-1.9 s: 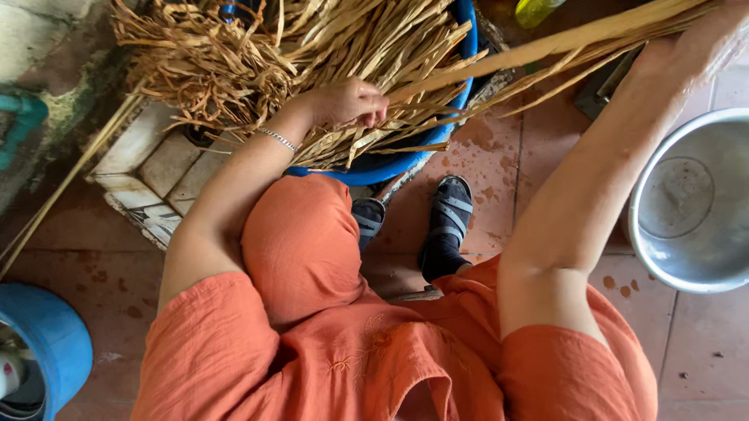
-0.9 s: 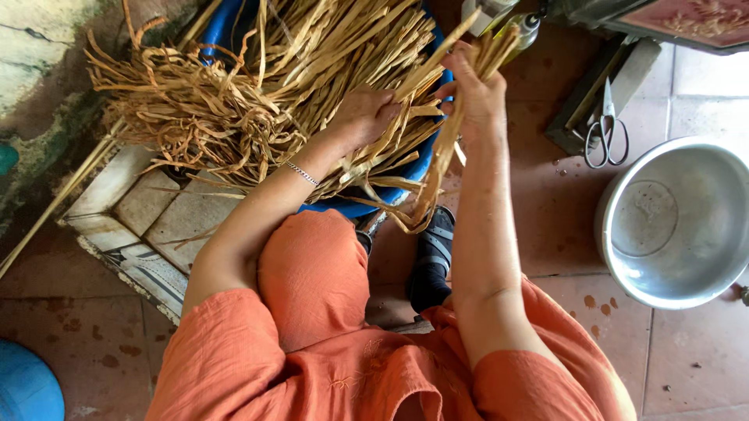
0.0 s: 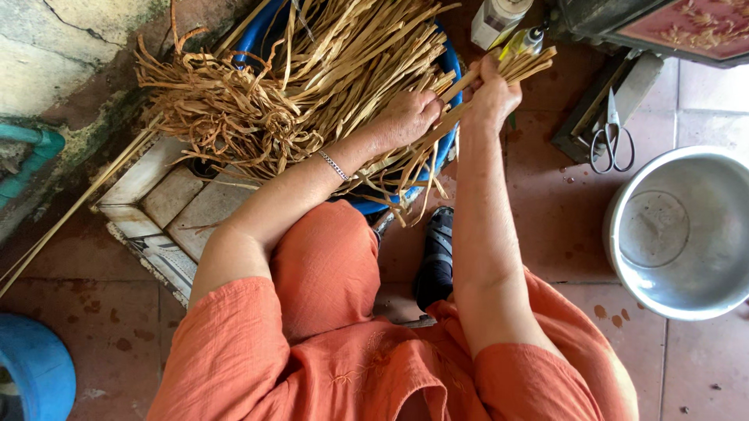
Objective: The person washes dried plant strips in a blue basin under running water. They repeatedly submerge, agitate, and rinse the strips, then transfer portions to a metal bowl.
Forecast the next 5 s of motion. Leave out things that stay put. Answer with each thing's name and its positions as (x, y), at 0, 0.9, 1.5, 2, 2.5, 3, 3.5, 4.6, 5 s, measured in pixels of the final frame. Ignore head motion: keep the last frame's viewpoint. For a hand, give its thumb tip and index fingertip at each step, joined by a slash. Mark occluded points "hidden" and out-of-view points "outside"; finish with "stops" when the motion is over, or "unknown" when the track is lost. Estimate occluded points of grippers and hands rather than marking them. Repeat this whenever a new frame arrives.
bundle of dried plant strips: (442, 123) (452, 138) (432, 128) (441, 117) (434, 104) (463, 109) (522, 132) (441, 117) (439, 113)
left hand: (439, 105)/(433, 114) (364, 133)/(367, 132) (389, 119)/(392, 117) (392, 91)/(390, 76) (445, 62)/(445, 73) (438, 127)/(425, 145) (391, 143)/(382, 152) (399, 120)/(404, 115) (386, 118)/(401, 113)
right hand: (490, 54)/(488, 54) (497, 88)/(500, 85) (449, 76)/(457, 85) (468, 53)/(476, 54) (471, 41)/(465, 39) (546, 53)/(534, 58) (652, 108)/(634, 108) (497, 62)/(495, 52) (487, 66)/(494, 54)

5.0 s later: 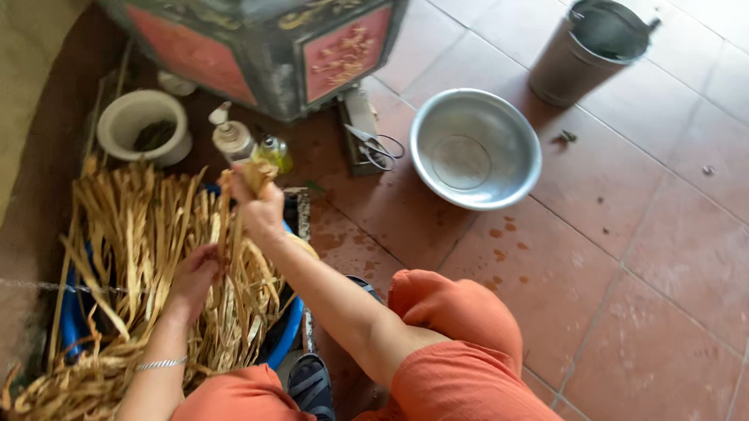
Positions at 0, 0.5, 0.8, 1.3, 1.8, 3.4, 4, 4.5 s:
bundle of dried plant strips: (238, 228) (229, 247) (249, 223) (290, 168) (192, 237) (149, 272) (128, 271) (117, 262)
left hand: (218, 262)/(227, 249) (223, 228)/(214, 234) (225, 258)/(228, 272) (225, 281)/(206, 263) (210, 238)/(198, 218) (53, 244)/(87, 253) (67, 249)/(81, 253) unknown
right hand: (232, 178)/(231, 169) (217, 204)/(213, 211) (267, 171)/(261, 174) (306, 119)/(300, 120) (192, 181)/(188, 147) (157, 283)/(160, 267) (135, 270)/(139, 271) (160, 274)/(166, 268)

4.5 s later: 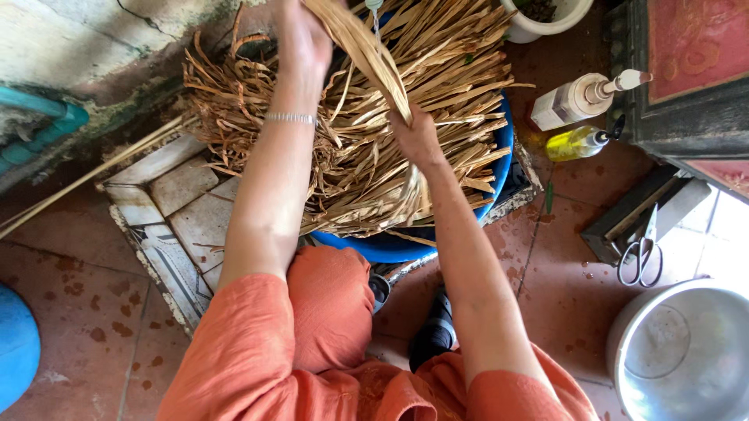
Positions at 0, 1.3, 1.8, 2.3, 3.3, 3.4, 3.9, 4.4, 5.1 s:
bundle of dried plant strips: (380, 70) (313, 32) (289, 16) (291, 36) (514, 203) (559, 245) (695, 390) (631, 378) (631, 378)
round metal bowl: (688, 357) (688, 357) (688, 357) (688, 357) (688, 357) (688, 357) (688, 357) (688, 357) (655, 387)
right hand: (388, 118)/(392, 116) (383, 79)/(381, 77) (374, 79)/(374, 69) (398, 88)/(399, 70) (571, 259)/(570, 241) (625, 307)/(627, 295) outside unknown

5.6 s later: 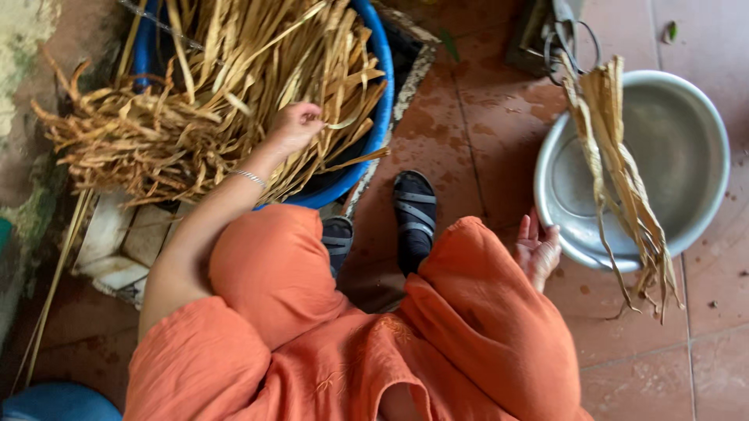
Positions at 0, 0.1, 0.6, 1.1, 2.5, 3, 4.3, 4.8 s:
bundle of dried plant strips: hidden hidden hidden (349, 93) (409, 110) (416, 143) (392, 133) (445, 109)
left hand: (321, 123)/(320, 112) (328, 133)/(331, 117) (348, 118)/(344, 96) (343, 117)/(344, 100) (394, 123)/(388, 141) (346, 162)/(337, 171) (402, 96)/(399, 112) (380, 135)/(371, 146)
right hand: (559, 226)/(552, 216) (562, 224)/(549, 217) (480, 136)/(477, 135) (369, 76)/(365, 70) (474, 63)/(463, 67) (534, 72)/(523, 75) (412, 75)/(397, 76) (550, 62)/(543, 58)

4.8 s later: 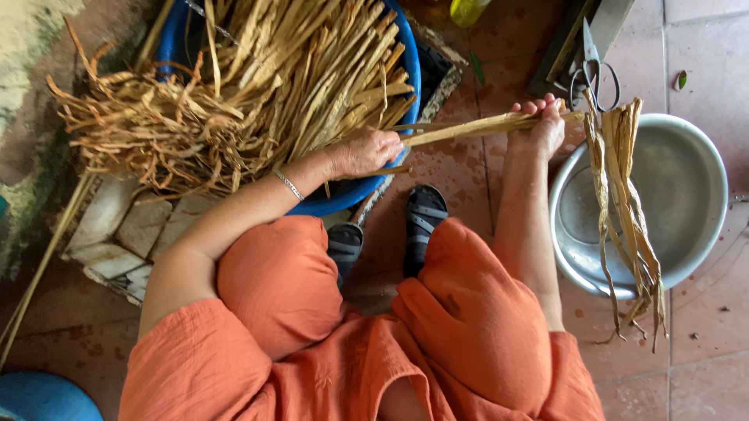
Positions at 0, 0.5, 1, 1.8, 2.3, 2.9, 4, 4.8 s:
bundle of dried plant strips: (462, 130) (463, 143) (441, 161) (420, 157) (438, 148) (432, 168) (411, 147) (513, 148)
left hand: (399, 149)/(387, 158) (333, 171)/(330, 176) (385, 125)/(390, 97) (416, 129)/(419, 131) (410, 133)/(399, 146) (335, 169)/(337, 172) (406, 124)/(399, 120) (352, 166)/(349, 164)
right hand: (564, 95)/(558, 91) (585, 88)/(574, 93) (511, 94)/(502, 101) (444, 103)/(439, 101) (504, 86)/(501, 84) (486, 114)/(480, 114) (425, 103)/(418, 102) (628, 111)/(604, 126)

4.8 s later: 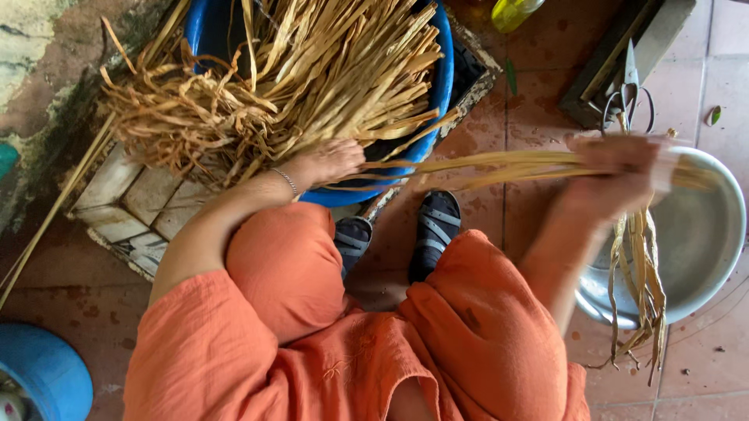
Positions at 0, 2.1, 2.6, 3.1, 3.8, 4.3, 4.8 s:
bundle of dried plant strips: (538, 166) hidden (656, 109) (550, 21) outside outside outside
left hand: (369, 162)/(365, 159) (375, 143)/(376, 135) (350, 148)/(347, 150) (363, 13)/(365, 34) (323, 110)/(320, 108) (434, 13)/outside (450, 44)/(439, 76)

